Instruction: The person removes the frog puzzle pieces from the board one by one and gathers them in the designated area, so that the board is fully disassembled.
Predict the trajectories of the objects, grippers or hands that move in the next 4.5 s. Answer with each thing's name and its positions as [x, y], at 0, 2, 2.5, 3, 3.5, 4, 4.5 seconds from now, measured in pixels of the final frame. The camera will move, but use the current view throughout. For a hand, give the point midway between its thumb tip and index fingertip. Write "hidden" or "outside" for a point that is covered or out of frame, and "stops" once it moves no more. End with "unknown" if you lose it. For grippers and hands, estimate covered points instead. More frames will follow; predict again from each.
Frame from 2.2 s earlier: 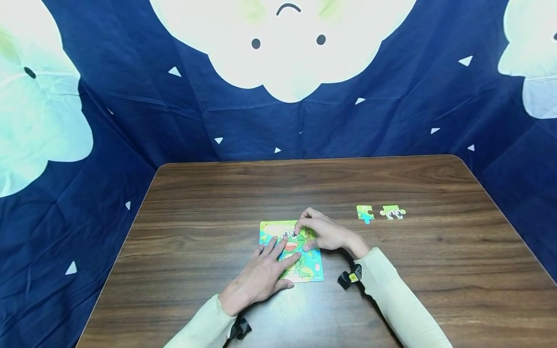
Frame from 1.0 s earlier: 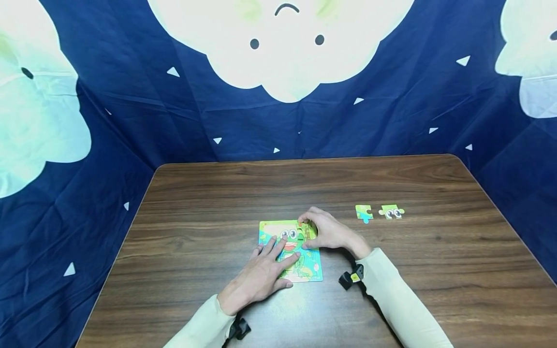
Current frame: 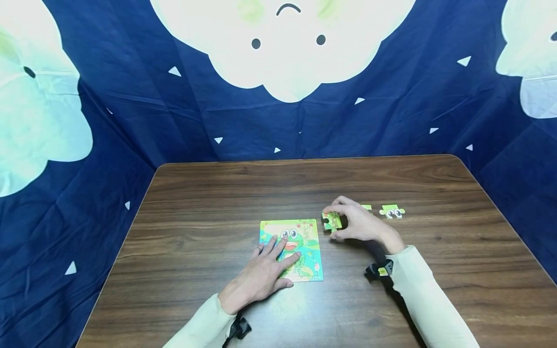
yellow-green corner puzzle piece: [332, 221] [418, 210] stops
right hand: [319, 226] [406, 215] [407, 214] [407, 214] [406, 213] [406, 212] [406, 206]

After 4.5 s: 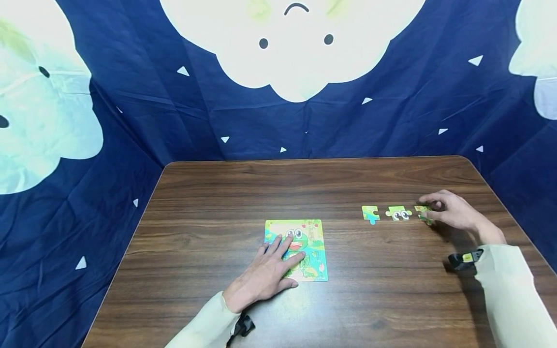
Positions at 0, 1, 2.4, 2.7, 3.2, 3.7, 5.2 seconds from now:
left hand: [295, 270] [276, 276] [267, 286] stops
right hand: [414, 208] [342, 209] [268, 247] stops

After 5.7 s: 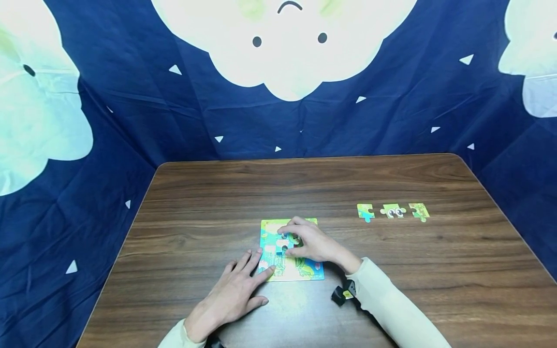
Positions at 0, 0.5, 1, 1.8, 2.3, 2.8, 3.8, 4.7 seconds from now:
blue puzzle piece with pink flower: [285, 244] [304, 239] [325, 241] [362, 238] [371, 237] stops
right hand: [273, 244] [293, 240] [314, 243] [351, 241] [361, 239] [362, 240] [363, 240] [361, 228]

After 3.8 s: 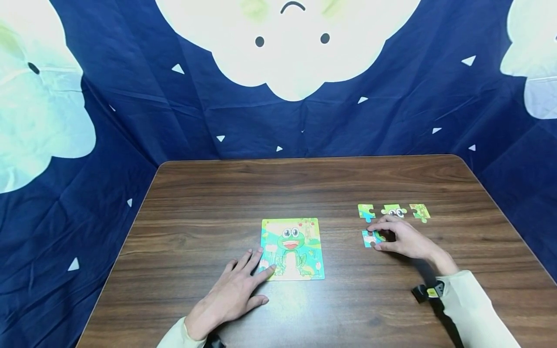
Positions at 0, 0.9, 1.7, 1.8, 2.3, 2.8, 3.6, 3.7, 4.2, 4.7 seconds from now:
right hand: [364, 240] [362, 229] [305, 233] [298, 237] [283, 247] [282, 246] [280, 248] stops

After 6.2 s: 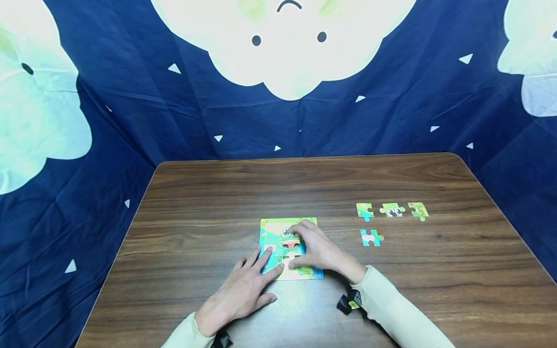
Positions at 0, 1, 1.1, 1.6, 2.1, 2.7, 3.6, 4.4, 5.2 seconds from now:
frog mouth puzzle piece: [292, 246] [311, 242] [316, 240] [342, 238] [364, 234] [386, 232] [399, 237] stops
right hand: [279, 250] [300, 243] [305, 242] [331, 238] [354, 234] [377, 233] [388, 238] [389, 238] [368, 223]

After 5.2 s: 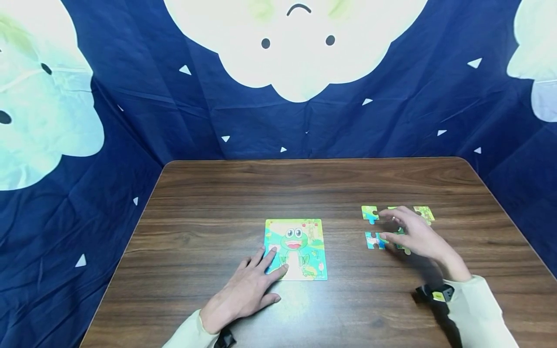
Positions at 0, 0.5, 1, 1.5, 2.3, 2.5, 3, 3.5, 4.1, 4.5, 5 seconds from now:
blue-green edge puzzle piece: [314, 249] [314, 249] [314, 249] [314, 249] [313, 249] [313, 249] [312, 249] [312, 249] [313, 248] [314, 243] [332, 236]
right hand: [373, 225] [333, 228] [305, 238] [295, 253] [295, 255] [295, 255] [296, 254] [295, 255] [297, 251] [300, 246] [317, 238]

